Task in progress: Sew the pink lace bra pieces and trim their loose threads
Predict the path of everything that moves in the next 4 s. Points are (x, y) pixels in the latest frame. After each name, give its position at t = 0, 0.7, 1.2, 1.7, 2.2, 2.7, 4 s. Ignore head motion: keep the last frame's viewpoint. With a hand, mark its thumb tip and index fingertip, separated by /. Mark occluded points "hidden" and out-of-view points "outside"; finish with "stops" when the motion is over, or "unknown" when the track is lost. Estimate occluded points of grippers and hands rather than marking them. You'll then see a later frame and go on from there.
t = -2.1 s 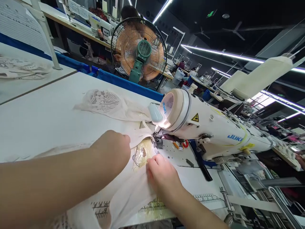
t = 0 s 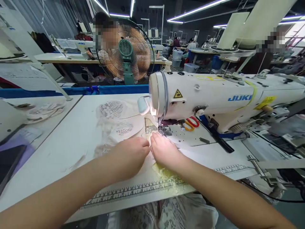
left hand: (140, 155)/(147, 157) (153, 145)/(155, 143) (155, 143)/(157, 135) (158, 142)/(159, 135) (158, 142)/(159, 137) (159, 144)/(160, 137) (155, 147)/(162, 147)
right hand: (153, 146)/(150, 136) (165, 165)/(160, 156) (164, 161)/(161, 151) (165, 160)/(161, 150) (164, 159)/(161, 150) (165, 159)/(161, 151) (164, 157)/(163, 147)

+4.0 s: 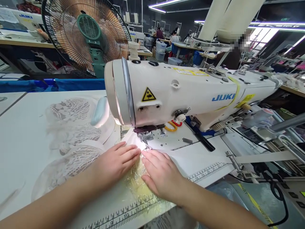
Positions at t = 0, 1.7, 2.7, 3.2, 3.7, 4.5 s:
pink lace bra piece: (79, 153) (97, 126) stops
pink lace bra piece: hidden outside (157, 224) outside (57, 181) (63, 170)
right hand: (142, 175)/(141, 160) (170, 223)/(165, 211) outside/(170, 220) outside (135, 155)/(131, 156) (149, 186)/(141, 174)

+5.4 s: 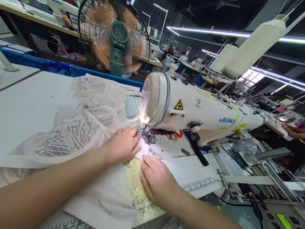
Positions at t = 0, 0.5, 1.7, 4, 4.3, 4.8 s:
pink lace bra piece: (76, 146) (80, 146) (85, 144) (85, 135) (85, 139) (83, 140)
left hand: (139, 145)/(140, 137) (130, 161)/(140, 156) (131, 152)/(137, 151) unknown
right hand: (143, 177)/(138, 166) (142, 177)/(137, 164) (154, 169)/(148, 167) (134, 160)/(131, 154) (142, 172)/(138, 162) (143, 176)/(140, 162)

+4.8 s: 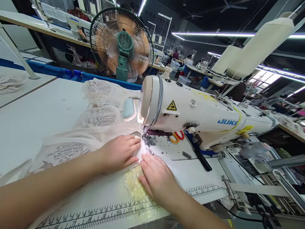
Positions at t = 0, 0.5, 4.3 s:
pink lace bra piece: (86, 139) (88, 137) (101, 98)
left hand: (138, 158)/(139, 149) (140, 154)/(140, 146) (119, 160)/(126, 160)
right hand: (140, 176)/(138, 163) (141, 174)/(140, 161) (138, 156)/(135, 157)

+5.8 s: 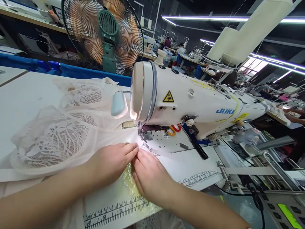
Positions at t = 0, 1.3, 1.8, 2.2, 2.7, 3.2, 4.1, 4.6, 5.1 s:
pink lace bra piece: (62, 149) (73, 160) (29, 202) (66, 160) (69, 151) (63, 156) (69, 147) (71, 142) (73, 137)
left hand: (128, 156)/(138, 152) (92, 145)/(105, 136) unknown
right hand: (134, 171)/(130, 157) outside outside/(144, 207) (145, 155)/(142, 159) (103, 198)/(98, 190) (112, 226)/(114, 200) (127, 198)/(129, 179) (126, 195)/(128, 174) (127, 184)/(126, 166)

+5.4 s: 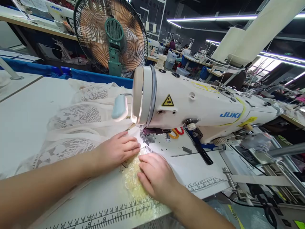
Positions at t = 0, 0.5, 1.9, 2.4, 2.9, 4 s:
pink lace bra piece: (76, 134) (78, 128) (85, 135) stops
pink lace bra piece: hidden hidden hidden outside outside (58, 162)
left hand: (131, 153)/(142, 155) (132, 147)/(141, 149) unknown

